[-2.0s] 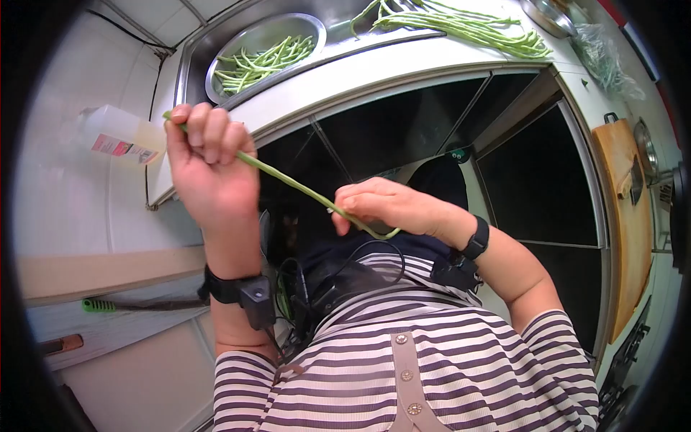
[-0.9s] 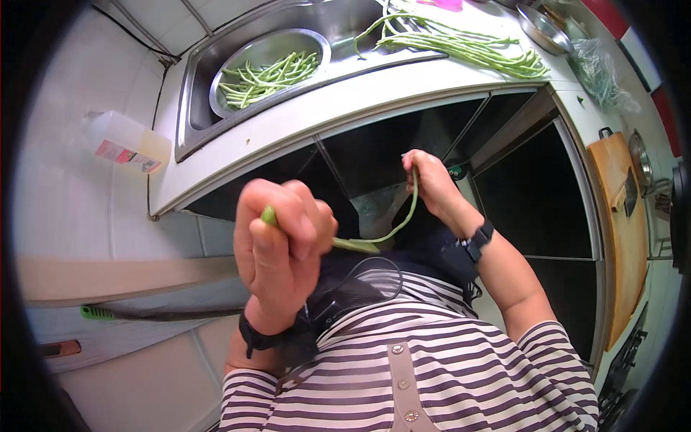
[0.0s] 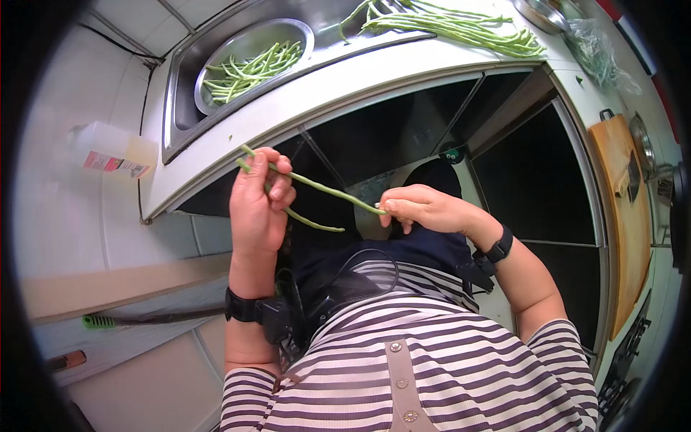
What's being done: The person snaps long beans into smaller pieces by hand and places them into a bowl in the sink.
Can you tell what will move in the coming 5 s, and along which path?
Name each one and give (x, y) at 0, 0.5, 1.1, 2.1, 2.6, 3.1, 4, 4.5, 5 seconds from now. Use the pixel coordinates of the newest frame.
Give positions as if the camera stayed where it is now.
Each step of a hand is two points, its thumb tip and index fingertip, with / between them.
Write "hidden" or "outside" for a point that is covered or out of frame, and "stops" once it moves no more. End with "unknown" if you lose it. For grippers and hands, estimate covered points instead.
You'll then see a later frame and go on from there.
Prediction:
long green bean: (302, 184) (270, 222) (157, 232) hidden hidden hidden hidden hidden hidden
long green bean: hidden hidden hidden (449, 0) outside (288, 133) (261, 194) (282, 154) (329, 192)
left hand: (254, 153)/(271, 155) (202, 221)/(242, 217) (93, 228)/(110, 209) (322, 70)/(314, 57) (315, 63)/(304, 56) (375, 135)/(377, 119) (371, 204)/(365, 207) (275, 193)/(323, 225) (76, 265)/(78, 278)
right hand: (386, 201)/(384, 221) (392, 149)/(391, 159) (262, 247)/(256, 206) (496, 32)/(489, 30) outside (354, 210)/(341, 200) (391, 202)/(390, 194) (379, 172)/(365, 163) (357, 172)/(360, 161)

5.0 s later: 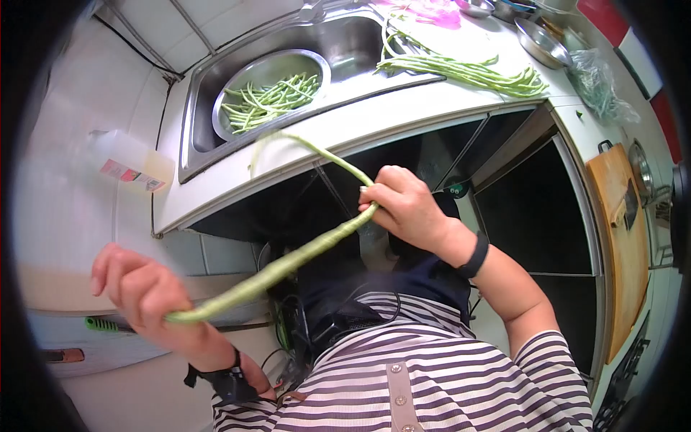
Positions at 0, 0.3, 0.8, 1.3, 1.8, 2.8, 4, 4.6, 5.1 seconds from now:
long green bean: (343, 230) (324, 213) (324, 219) (350, 241) (374, 235) (279, 208) (213, 251) (271, 237) (310, 228)
long green bean: hidden hidden hidden hidden hidden hidden hidden (446, 31) (369, 152)
left hand: (98, 273)/(100, 285) (153, 214)/(152, 207) (192, 192)/(196, 196) (160, 219)/(175, 243) (394, 211)/(391, 204) (211, 191)/(228, 190) (144, 228)/(166, 223) (228, 202)/(256, 208) (294, 183)/(305, 185)
right hand: (368, 210)/(371, 201) (390, 222)/(401, 209) (391, 224)/(393, 221) (437, 143)/(439, 154) (356, 174)/(357, 172) (395, 243)/(398, 238) (472, 65)/(470, 57) (487, 51)/(489, 49) (385, 175)/(389, 173)

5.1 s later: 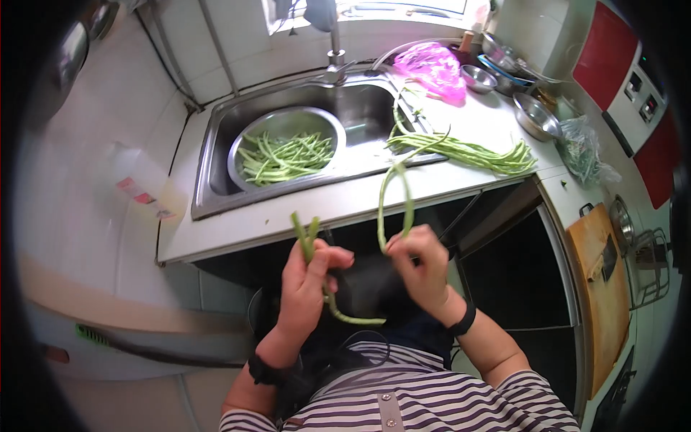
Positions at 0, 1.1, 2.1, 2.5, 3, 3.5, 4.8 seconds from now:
long green bean: (326, 286) (344, 301) (286, 281) (307, 289) (310, 287) (298, 281) (299, 294)
long green bean: (383, 227) (364, 292) (323, 297) (337, 270) (343, 272) (336, 270) (333, 263)
left hand: (321, 249)/(328, 250) (359, 290)/(364, 292) (245, 242)/(262, 238) (254, 241)/(270, 240) (260, 239)/(280, 233) (237, 243)/(258, 246) (273, 246)/(291, 238)
right hand: (395, 247)/(398, 247) (377, 287)/(371, 273) (340, 308)/(344, 301) (368, 283)/(363, 298) (370, 279)/(365, 289) (376, 281)/(376, 284) (371, 280)/(365, 287)

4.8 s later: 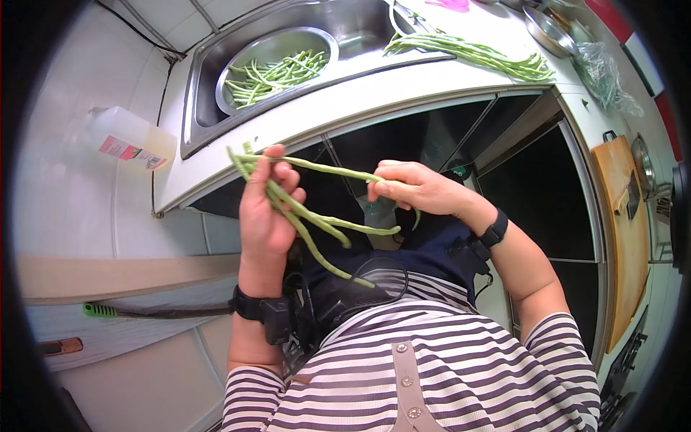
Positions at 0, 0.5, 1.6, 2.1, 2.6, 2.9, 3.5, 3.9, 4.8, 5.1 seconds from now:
long green bean: (294, 211) (281, 194) hidden hidden hidden hidden hidden hidden hidden hidden
long green bean: (329, 170) (315, 173) hidden hidden hidden hidden hidden hidden hidden hidden
long green bean: hidden hidden hidden (477, 56) (317, 178) (278, 251) (339, 220) (323, 228) (316, 168) (331, 170)
left hand: (258, 159)/(278, 147) (246, 160)/(273, 160) (354, 86)/(345, 63) (411, 156)/(414, 135) (401, 152)/(383, 120) (378, 158)/(395, 162) (405, 188)/(397, 193) (412, 203)/(404, 201) (146, 144)/(158, 128) (164, 147)/(175, 141)
right hand: (376, 187)/(371, 198) (400, 172)/(404, 173) (480, 144)/(471, 146) (516, 60)/(514, 56) (381, 206)/(374, 196) (364, 255)/(354, 247) (419, 190)/(423, 183) (412, 196)/(411, 202) (386, 192)/(387, 192) (403, 183)/(402, 182)

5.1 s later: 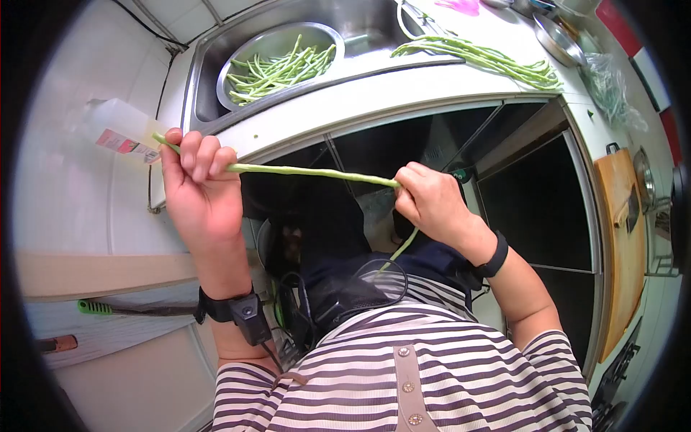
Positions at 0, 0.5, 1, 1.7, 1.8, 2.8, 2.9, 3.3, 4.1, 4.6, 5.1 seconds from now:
long green bean: (335, 174) (322, 211) (352, 183) (330, 177) (323, 179) (193, 188) (210, 199) (293, 180) (311, 198) (329, 188) (340, 191)
long green bean: hidden hidden hidden hidden hidden hidden hidden (491, 56) outside (357, 193) (365, 181)
left hand: (161, 144)/(172, 139) (301, 137)/(309, 124) (323, 140)/(341, 136) (284, 150)/(297, 142) (283, 155)/(299, 146) (97, 237)/(109, 209) (111, 214)/(127, 194) (222, 137)/(251, 142) (294, 140)/(317, 143) (330, 137)/(356, 131) (360, 180)/(369, 192)
right hand: (406, 188)/(405, 187) (439, 139)/(426, 150) (388, 212)/(380, 212) (395, 208)/(384, 228) (390, 214)/(382, 230) (297, 240)/(290, 211) (334, 198)/(329, 195) (512, 56)/(510, 50) outside (354, 223)/(350, 214) (401, 174)/(387, 147)

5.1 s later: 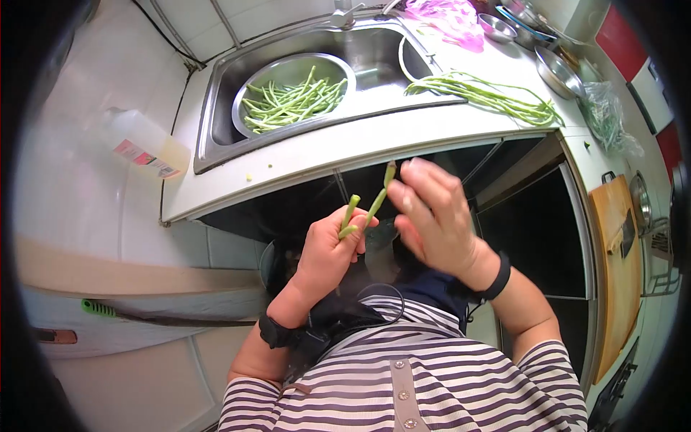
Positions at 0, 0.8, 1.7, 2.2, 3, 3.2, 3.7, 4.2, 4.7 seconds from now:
long green bean: (348, 225) (373, 239) (281, 241) (304, 264) (340, 237) (338, 226) (296, 176) (272, 221) (160, 237)
long green bean: (370, 216) (391, 221) (339, 235) (427, 198) (377, 226) (360, 225) (327, 182) (278, 214) (163, 225)
left hand: (367, 216)/(373, 227) (385, 229)/(379, 239) (235, 197)/(253, 193) (255, 231)/(280, 225) (322, 194)/(344, 198) (309, 180)/(326, 183) (244, 134)/(258, 138) (200, 168)/(216, 173) (99, 213)/(112, 189)
right hand: (403, 213)/(392, 190) (407, 203)/(407, 196) (379, 254)/(383, 254) (425, 190)/(423, 204) (376, 221)/(372, 240) (365, 232)/(367, 242) (400, 224)/(387, 236) (391, 203)/(389, 211) (281, 245)/(283, 236)

